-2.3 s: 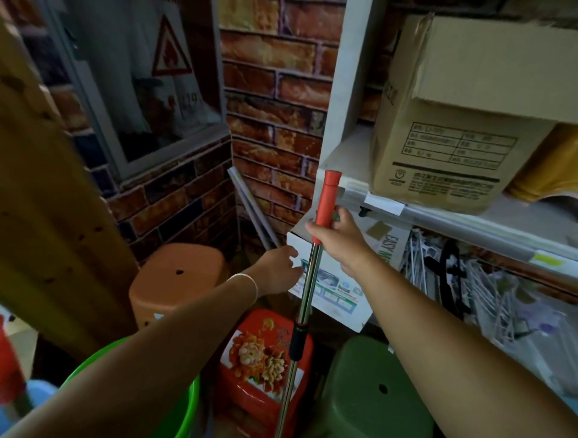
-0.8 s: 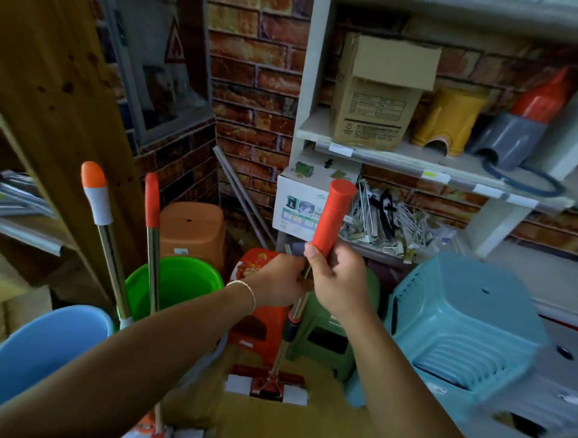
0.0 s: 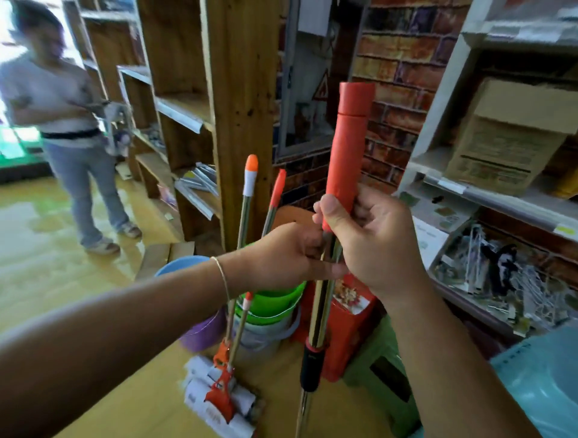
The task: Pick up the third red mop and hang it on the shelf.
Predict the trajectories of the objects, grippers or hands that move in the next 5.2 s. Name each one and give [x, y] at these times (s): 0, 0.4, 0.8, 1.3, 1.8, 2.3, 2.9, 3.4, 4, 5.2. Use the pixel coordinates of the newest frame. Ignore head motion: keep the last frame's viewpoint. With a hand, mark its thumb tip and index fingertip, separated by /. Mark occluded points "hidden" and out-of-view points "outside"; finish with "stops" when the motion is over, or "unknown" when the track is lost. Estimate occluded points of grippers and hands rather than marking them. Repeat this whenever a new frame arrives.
red mop with black foam grip: [312, 366] [58, 400] outside outside outside outside outside hidden hidden hidden
left hand: [355, 268]/[325, 263] [116, 260]/[115, 274] outside outside outside outside unknown
right hand: [323, 195]/[319, 201] [16, 176]/[37, 191] outside outside outside unknown

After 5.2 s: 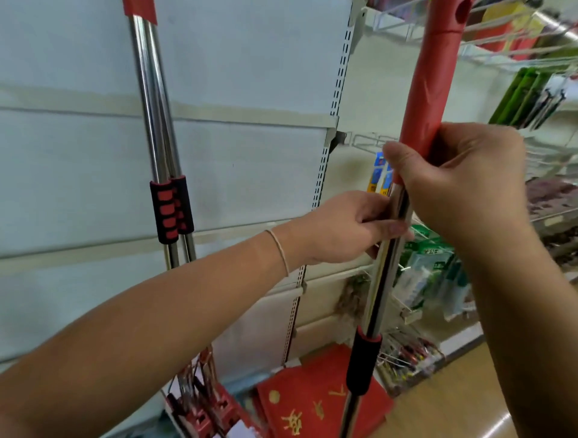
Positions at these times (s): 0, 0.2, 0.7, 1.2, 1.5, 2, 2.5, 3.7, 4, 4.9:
red mop with black foam grip: [363, 361] [368, 341] [389, 296] [362, 266] [328, 252] [257, 240] [198, 227] [187, 203] [188, 205] [175, 197]
left hand: [396, 224]/[399, 224] [400, 211]/[404, 212] [412, 186]/[417, 186] [362, 161]/[364, 165] [335, 117]/[328, 132] [244, 58]/[233, 79] outside/[160, 30] outside/[163, 23] outside/[162, 26] [160, 28]/[149, 43]
right hand: [387, 136]/[399, 160] [393, 133]/[402, 152] [418, 116]/[417, 132] [371, 88]/[366, 100] [315, 59]/[318, 73] outside outside outside outside outside

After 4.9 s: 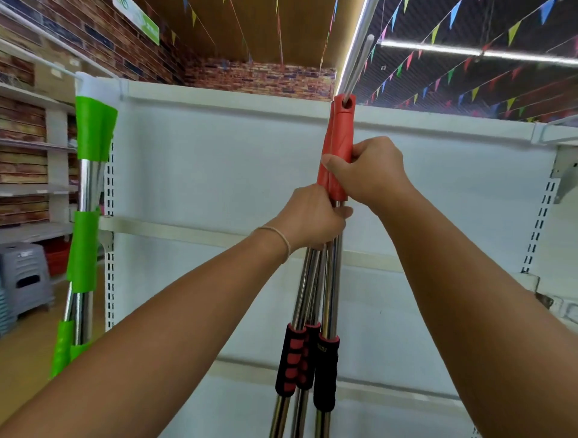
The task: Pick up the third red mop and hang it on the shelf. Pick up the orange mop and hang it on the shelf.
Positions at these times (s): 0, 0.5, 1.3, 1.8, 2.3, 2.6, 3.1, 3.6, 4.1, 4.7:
red mop with black foam grip: [326, 372] [327, 374] [332, 400] hidden hidden hidden hidden hidden hidden hidden
left hand: [346, 205]/[335, 218] [343, 209]/[331, 225] [193, 304]/[192, 267] outside unknown
right hand: [322, 153]/[335, 160] [323, 153]/[337, 161] [252, 258]/[269, 275] outside outside outside outside outside outside outside

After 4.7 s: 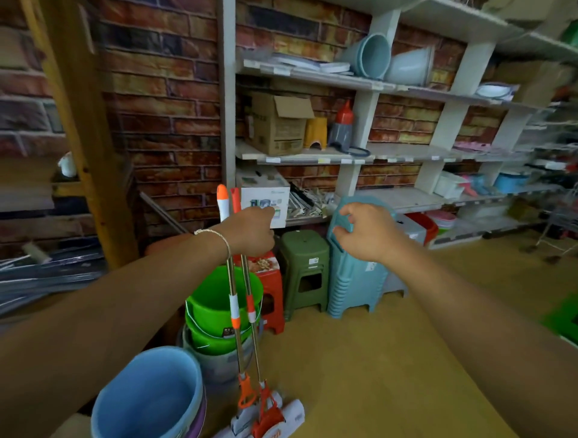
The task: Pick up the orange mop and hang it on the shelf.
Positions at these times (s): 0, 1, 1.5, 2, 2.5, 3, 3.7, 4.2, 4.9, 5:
orange-handled mop with steel pole: [251, 307] [251, 307] [251, 307] [255, 323] [265, 339] [270, 350] [274, 348] [281, 343] [232, 428] outside
left hand: [270, 231]/[267, 212] [237, 218]/[237, 221] [242, 238]/[236, 236] [254, 253]/[245, 256] [272, 258]/[270, 262] [275, 276]/[274, 279] [286, 271]/[284, 275] [295, 253]/[282, 265] [247, 323]/[222, 334] [223, 358]/[199, 372]
right hand: [335, 227]/[340, 215] [255, 215]/[258, 218] [235, 220]/[240, 213] [243, 219]/[246, 223] [262, 233]/[264, 235] [267, 247]/[268, 245] [283, 242]/[279, 246] [292, 211]/[286, 223] [222, 291]/[206, 309] [187, 338]/[166, 357]

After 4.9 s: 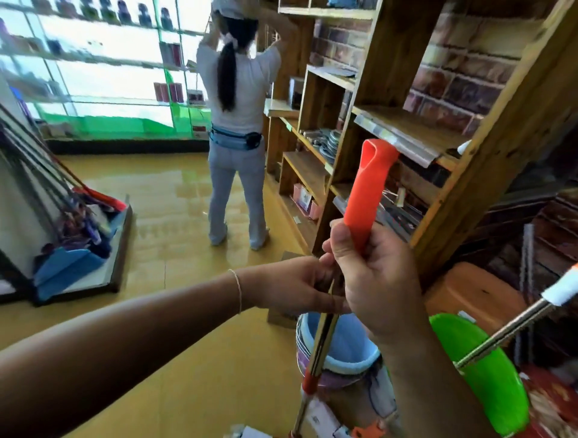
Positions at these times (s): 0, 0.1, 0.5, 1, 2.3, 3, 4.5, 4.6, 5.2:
orange-handled mop with steel pole: [310, 384] [284, 366] [178, 303] [70, 259] outside outside hidden hidden hidden
left hand: [353, 305]/[346, 296] [310, 286]/[306, 281] [158, 210]/[157, 219] [24, 152]/[22, 165] outside outside unknown
right hand: [335, 221]/[331, 235] [280, 204]/[281, 216] [89, 134]/[103, 139] outside outside outside unknown

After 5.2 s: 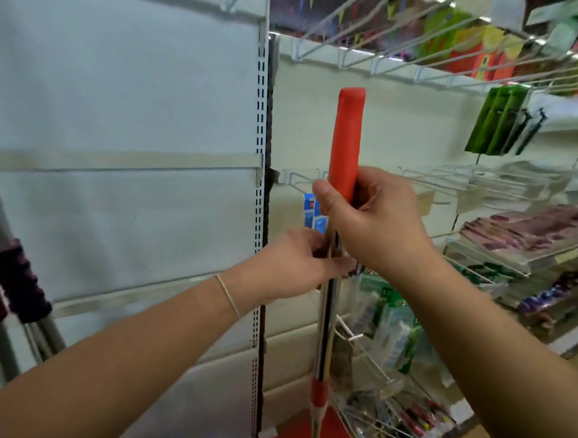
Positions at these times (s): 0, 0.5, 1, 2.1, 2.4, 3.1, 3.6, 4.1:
orange-handled mop with steel pole: [320, 394] [306, 308] [282, 253] [277, 234] [264, 247] [244, 242] [233, 243] [242, 248]
left hand: [355, 262]/[339, 268] [318, 167]/[312, 180] [282, 113]/[280, 115] [273, 110]/[275, 110] [258, 110]/[258, 116] [240, 104]/[240, 117] [234, 105]/[233, 124] [203, 155]/[200, 152]
right hand: [316, 178]/[330, 196] [301, 110]/[299, 128] [261, 23]/[283, 59] [246, 27]/[269, 54] [225, 50]/[250, 64] [214, 61]/[233, 66] [215, 61]/[233, 72] [225, 78]/[237, 79]

